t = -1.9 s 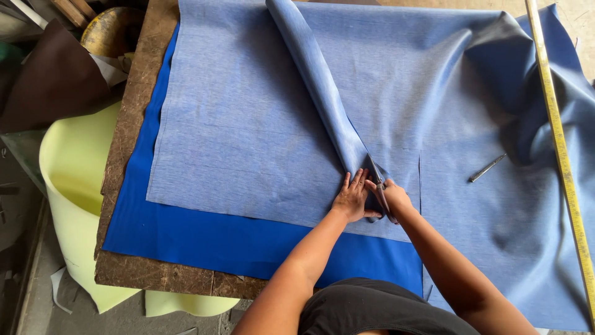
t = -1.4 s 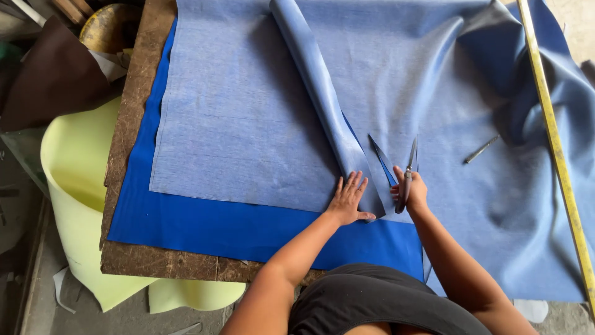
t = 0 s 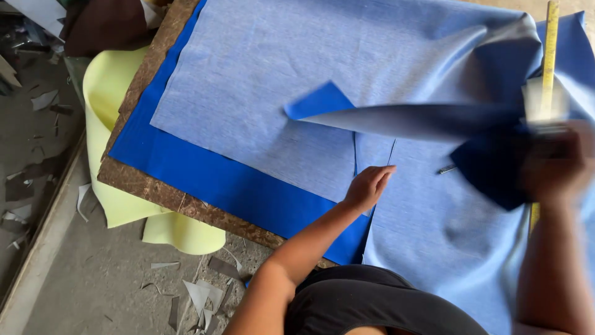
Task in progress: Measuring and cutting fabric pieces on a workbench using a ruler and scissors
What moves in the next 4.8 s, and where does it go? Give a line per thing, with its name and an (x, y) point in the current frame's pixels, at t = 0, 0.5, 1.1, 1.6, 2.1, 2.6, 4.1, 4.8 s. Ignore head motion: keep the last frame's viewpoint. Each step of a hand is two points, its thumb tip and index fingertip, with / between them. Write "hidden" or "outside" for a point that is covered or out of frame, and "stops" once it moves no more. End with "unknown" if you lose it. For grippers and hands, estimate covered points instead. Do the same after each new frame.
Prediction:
large scissors with dark handles: (549, 128) (479, 168) (426, 198) (417, 192) (414, 198) (413, 205) (335, 180) (288, 172)
large light blue fabric sheet: (367, 84) (367, 84) (367, 84) (369, 109) (369, 124) (368, 126) (327, 108) (289, 105)
wide blue fabric strip: (446, 126) (472, 149) (500, 175) stops
small triangular fabric scrap: (364, 163) (308, 157) (270, 214) stops
long blue fabric strip: hidden hidden hidden hidden hidden hidden (300, 207) (245, 232)
left hand: (387, 178)/(396, 166) (334, 181)/(324, 170) (382, 201)/(371, 177) (367, 181)/(367, 183) (371, 203)/(373, 200) (371, 209)/(373, 205) (320, 237)/(319, 229) (243, 280)/(239, 273)

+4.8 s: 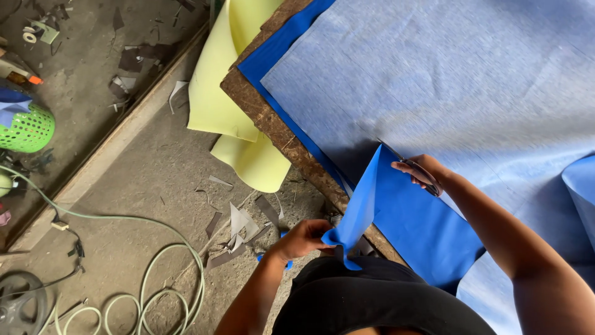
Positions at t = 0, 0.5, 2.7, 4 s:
large scissors with dark handles: (411, 167) (377, 142) (445, 147) (546, 238)
large light blue fabric sheet: (465, 102) (428, 85) (477, 86) (511, 139)
long blue fabric strip: (358, 209) (307, 193) (288, 239) hidden
left hand: (340, 253)/(337, 243) (271, 248)/(272, 245) (271, 256)/(304, 265) (474, 241)/(468, 236)
right hand: (392, 165)/(403, 175) (358, 138)/(371, 150) (431, 143)/(433, 149) (524, 239)/(529, 247)

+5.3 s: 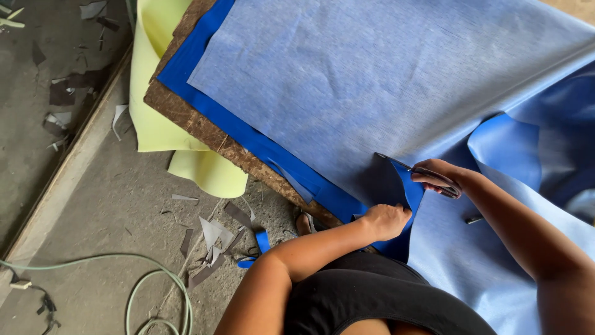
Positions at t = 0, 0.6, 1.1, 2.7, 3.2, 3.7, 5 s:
large scissors with dark handles: (423, 174) (384, 160) (348, 145) (265, 96) (236, 85) (198, 93) outside
large light blue fabric sheet: (409, 93) (382, 81) (348, 77) hidden hidden (394, 181) (394, 181)
long blue fabric strip: (390, 186) (346, 182) (301, 194) hidden hidden (140, 301) (258, 289)
left hand: (398, 217)/(401, 219) (362, 233)/(359, 234) (297, 251)/(287, 256) unknown
right hand: (407, 179)/(413, 183) (366, 163)/(375, 168) (337, 148)/(342, 153) (254, 98)/(262, 102) (227, 88)/(234, 91) (187, 95)/(193, 100) outside/(284, 334)

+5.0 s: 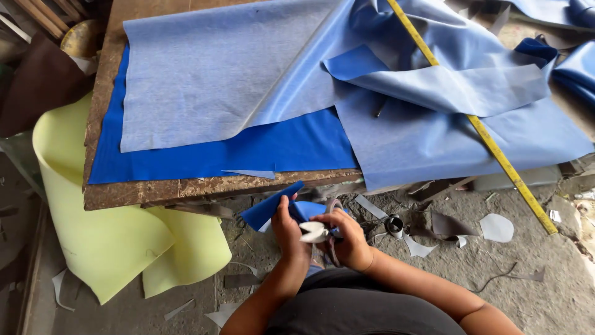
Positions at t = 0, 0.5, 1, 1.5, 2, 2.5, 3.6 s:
large scissors with dark handles: (322, 234) (404, 214) (419, 203) (386, 161) (398, 136) (423, 133) (410, 153)
long blue fabric strip: (277, 212) (361, 225) (370, 216) (347, 210) (345, 205) (348, 202) (340, 203)
left hand: (286, 198)/(295, 197) (348, 213)/(357, 209) (356, 242)/(364, 203) (324, 187)/(337, 186) (327, 191)/(343, 184) (322, 195)/(318, 186) (315, 189)/(307, 197)
right hand: (316, 238)/(318, 217) (374, 226)/(383, 204) (389, 194)/(408, 178) (376, 157)/(390, 143) (365, 164)/(401, 93) (376, 152)/(404, 127) (382, 166)/(396, 139)

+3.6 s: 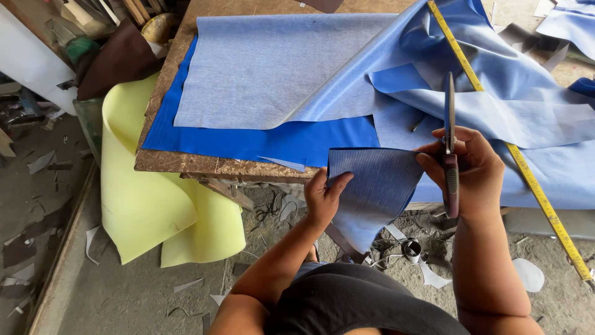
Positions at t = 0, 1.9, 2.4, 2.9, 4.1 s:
large scissors with dark handles: (450, 151) outside (247, 71) (255, 118) (294, 140)
long blue fabric strip: (372, 191) (235, 66) (182, 45) (206, 88) (221, 97)
left hand: (349, 177)/(340, 183) (210, 79)/(210, 73) (182, 62)/(169, 47) (254, 131)/(253, 130) (270, 137)/(265, 131)
right hand: (420, 160)/(438, 136) outside (250, 73)/(241, 63) (259, 121)/(252, 113) (284, 136)/(289, 146)

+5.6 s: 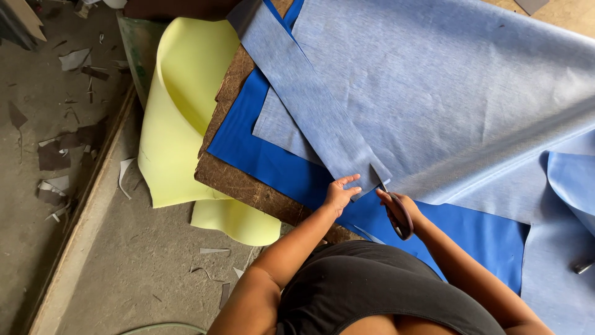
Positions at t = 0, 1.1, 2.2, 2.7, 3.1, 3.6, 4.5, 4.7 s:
large scissors with dark handles: (390, 203) (389, 202) (379, 183) (383, 185) (380, 178) (376, 172) (383, 159) (393, 170)
long blue fabric strip: (311, 98) (310, 115) (312, 124) (313, 123) (314, 125) (311, 127) stops
thin fabric trimming: hidden hidden (371, 171) (371, 171) (371, 171) (371, 171) (371, 126) (377, 131)
left hand: (361, 188)/(358, 173) (351, 195)/(353, 182) (352, 203)/(356, 191) (351, 204)/(354, 192) (355, 208)/(356, 196) (354, 209)/(354, 196) (349, 212)/(352, 198) (351, 212)/(353, 201)
right hand: (376, 190)/(379, 204) (377, 190)/(380, 204) (366, 175)/(370, 183) (362, 170)/(371, 181) (359, 169)/(373, 181) (355, 167)/(369, 177) (368, 144)/(373, 159) (379, 160)/(386, 172)

